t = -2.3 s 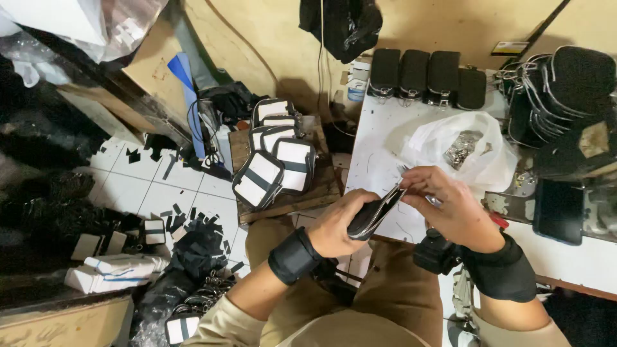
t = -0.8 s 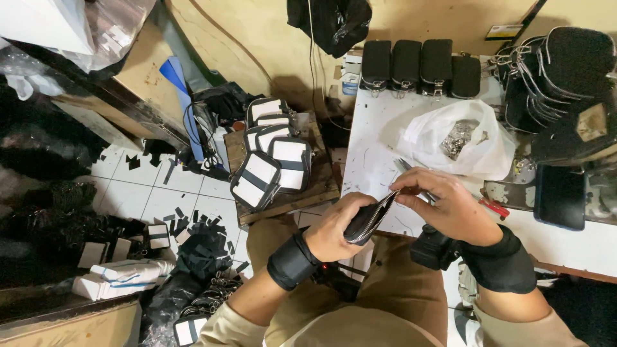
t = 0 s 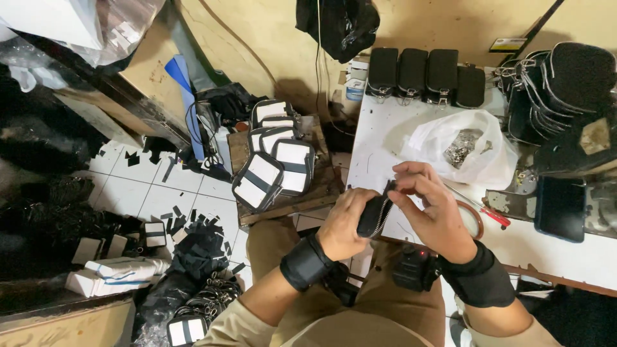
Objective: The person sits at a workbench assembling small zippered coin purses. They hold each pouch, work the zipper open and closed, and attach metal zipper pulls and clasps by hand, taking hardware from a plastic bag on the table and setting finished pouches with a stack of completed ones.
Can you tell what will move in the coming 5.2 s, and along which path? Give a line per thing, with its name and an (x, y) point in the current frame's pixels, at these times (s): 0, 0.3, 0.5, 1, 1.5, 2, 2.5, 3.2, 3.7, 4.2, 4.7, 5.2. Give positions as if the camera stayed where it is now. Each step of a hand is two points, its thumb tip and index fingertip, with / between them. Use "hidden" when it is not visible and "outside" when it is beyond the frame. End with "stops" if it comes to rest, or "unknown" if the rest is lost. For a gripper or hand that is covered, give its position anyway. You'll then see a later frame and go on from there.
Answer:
black zippered coin purse: (375, 213) (376, 213) (382, 209) (362, 214) (365, 214) (365, 217) (366, 216) (374, 217) (370, 220) stops
small metal zipper pull: hidden hidden hidden hidden hidden hidden hidden (410, 181) (389, 184) (387, 182) (383, 184) (380, 187)
left hand: (367, 227)/(378, 194) (388, 244)/(378, 193) (371, 201)/(382, 184) (373, 193)/(368, 188) (375, 192)/(370, 188) (378, 193)/(376, 184) (379, 184)/(377, 182) (385, 188)/(384, 180) (383, 192)/(382, 183) stops
right hand: (391, 194)/(395, 192) (391, 197)/(400, 170) (387, 202)/(392, 175) (383, 195)/(388, 183) (442, 152)/(442, 147) (451, 164)/(458, 160) (457, 160)/(458, 154) (416, 177)/(412, 170) (394, 181)/(390, 175) (392, 178)/(389, 173) (387, 182)/(384, 174) (384, 184)/(381, 180)

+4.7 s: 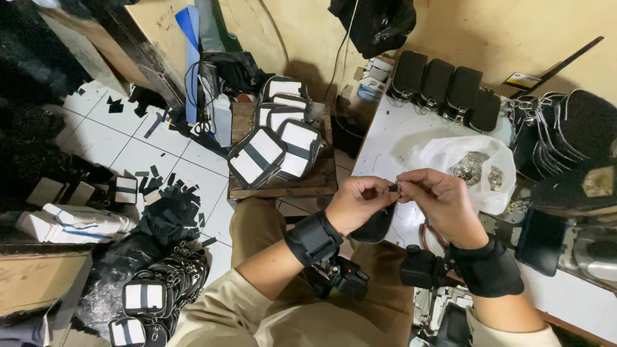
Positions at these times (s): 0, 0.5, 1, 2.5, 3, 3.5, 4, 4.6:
small metal zipper pull: (397, 187) (395, 189) (393, 187) (389, 196) (387, 195) (387, 198) stops
left hand: (397, 196)/(396, 189) (395, 196)/(395, 189) (389, 188)/(390, 188) (385, 190)/(385, 196) stops
right hand: (403, 185)/(400, 177) (399, 187)/(397, 182) (399, 196)/(393, 177) (400, 195)/(397, 194) (393, 204)/(398, 204) (393, 206)/(394, 207) stops

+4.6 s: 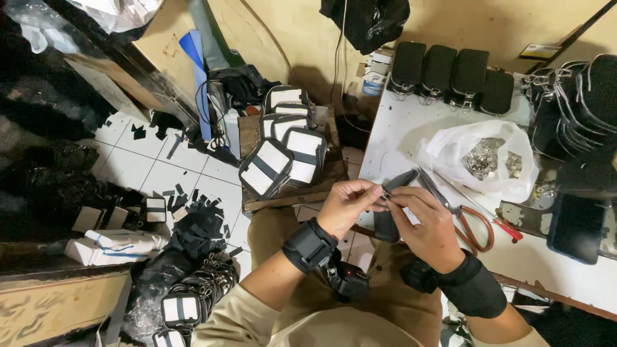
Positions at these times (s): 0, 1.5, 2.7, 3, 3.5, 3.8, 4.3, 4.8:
black zippered coin purse: (388, 217) (389, 217) (388, 215) (388, 215) (373, 208) (370, 210) stops
red-handled screwdriver: (482, 210) (482, 210) (482, 210) (482, 210) (482, 210) (442, 180) (455, 173) (551, 225)
left hand: (384, 187)/(388, 192) (382, 184)/(384, 192) (373, 176)/(380, 192) (386, 184)/(385, 190) (376, 180)/(377, 187) (378, 179)/(378, 188) (376, 177)/(377, 185) (379, 179)/(373, 192)
right hand: (391, 201)/(392, 202) (391, 202)/(392, 203) (388, 198)/(393, 200) (385, 198)/(391, 200) (453, 197)/(452, 192) (453, 191)/(452, 185) (470, 192)/(465, 180) (498, 198)/(474, 185)

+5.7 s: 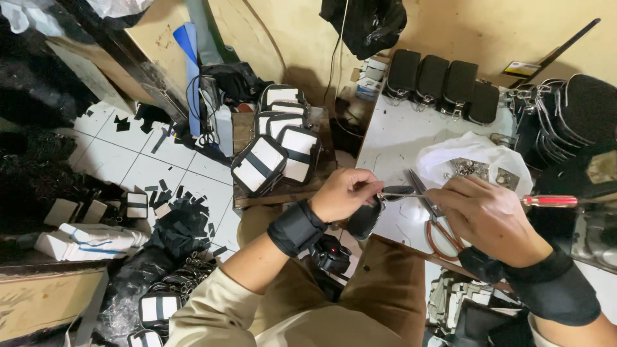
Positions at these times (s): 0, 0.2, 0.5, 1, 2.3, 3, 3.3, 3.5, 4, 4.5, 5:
black zippered coin purse: (365, 215) (366, 221) (367, 216) (372, 206) (378, 196) (381, 201) stops
red-handled screwdriver: (501, 200) (502, 193) (481, 199) (485, 190) (490, 205) (506, 204) (511, 204) stops
left hand: (383, 186)/(378, 197) (392, 193)/(381, 207) (371, 167)/(373, 174) (382, 194)/(384, 195) (398, 233)/(383, 181) (391, 238)/(380, 180) (382, 209)/(374, 180) (380, 199)/(375, 181) (383, 191)/(377, 183) (388, 200)/(383, 174) (381, 201)/(374, 164)
right hand: (450, 205)/(427, 196) (409, 207)/(419, 203) (379, 223)/(405, 227) (395, 200)/(421, 205) (392, 202)/(427, 215) (392, 205)/(429, 217) (393, 205)/(430, 218) (391, 206)/(428, 218) (386, 217)/(424, 227) (388, 216)/(426, 224) (389, 211)/(427, 222)

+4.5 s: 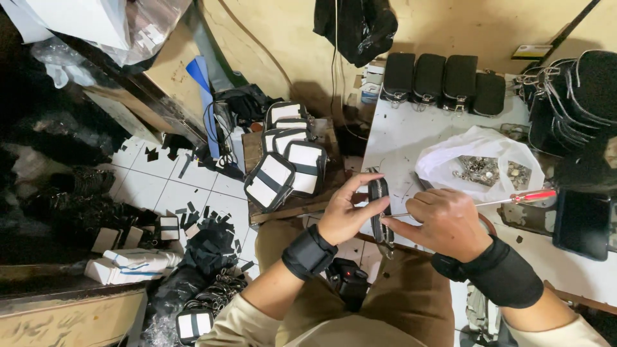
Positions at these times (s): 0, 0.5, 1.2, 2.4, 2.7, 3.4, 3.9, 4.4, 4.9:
black zippered coin purse: (380, 209) (379, 206) (380, 209) (364, 184) (363, 184) (355, 185) (369, 197) (367, 190) (358, 178)
red-handled screwdriver: (486, 203) (485, 202) (479, 200) hidden hidden (460, 219) (450, 218) (443, 228) (439, 225)
left hand: (387, 200)/(381, 174) (380, 202)/(372, 166) (381, 204)/(378, 172) (368, 199)/(333, 161) (369, 200)/(333, 162) (356, 193)/(324, 159) (364, 198)/(352, 156) (364, 184)/(357, 164) (354, 174)/(339, 152)
right hand: (386, 216)/(426, 222) (388, 212)/(427, 220) (386, 212)/(423, 217) (392, 206)/(395, 183) (393, 206)/(395, 183) (402, 201)/(401, 189) (405, 206)/(391, 202) (391, 232)/(388, 225) (388, 228)/(399, 233)

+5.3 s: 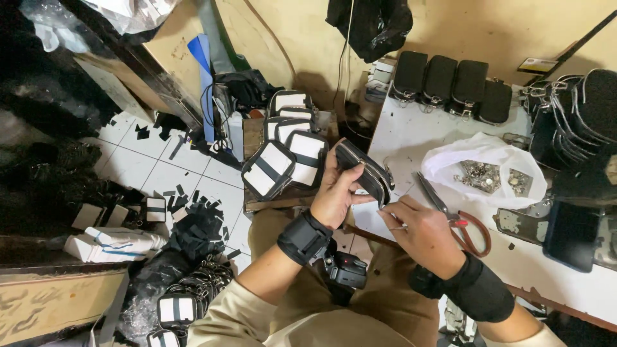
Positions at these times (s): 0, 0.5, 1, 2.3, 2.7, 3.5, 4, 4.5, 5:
black zippered coin purse: (363, 172) (375, 196) (377, 206) (366, 184) (348, 164) (375, 201) (378, 207) (381, 206) (384, 209)
red-handled screwdriver: (439, 225) (458, 214) (446, 181) (459, 222) (493, 216) (527, 229) stops
left hand: (361, 166)/(347, 142) (375, 183)/(376, 157) (387, 190)/(385, 172) (376, 161)/(366, 152) (352, 147)/(348, 135) (387, 214)/(381, 160) (387, 216)/(383, 167) (387, 208)/(385, 164) (392, 234)/(386, 172)
right hand: (384, 214)/(385, 215) (401, 198)/(416, 207) (393, 200)/(414, 211) (373, 235)/(401, 235) (402, 222)/(422, 223) (449, 202)/(441, 198) (446, 197)/(433, 184) (386, 221)/(385, 172) (384, 210)/(386, 173)

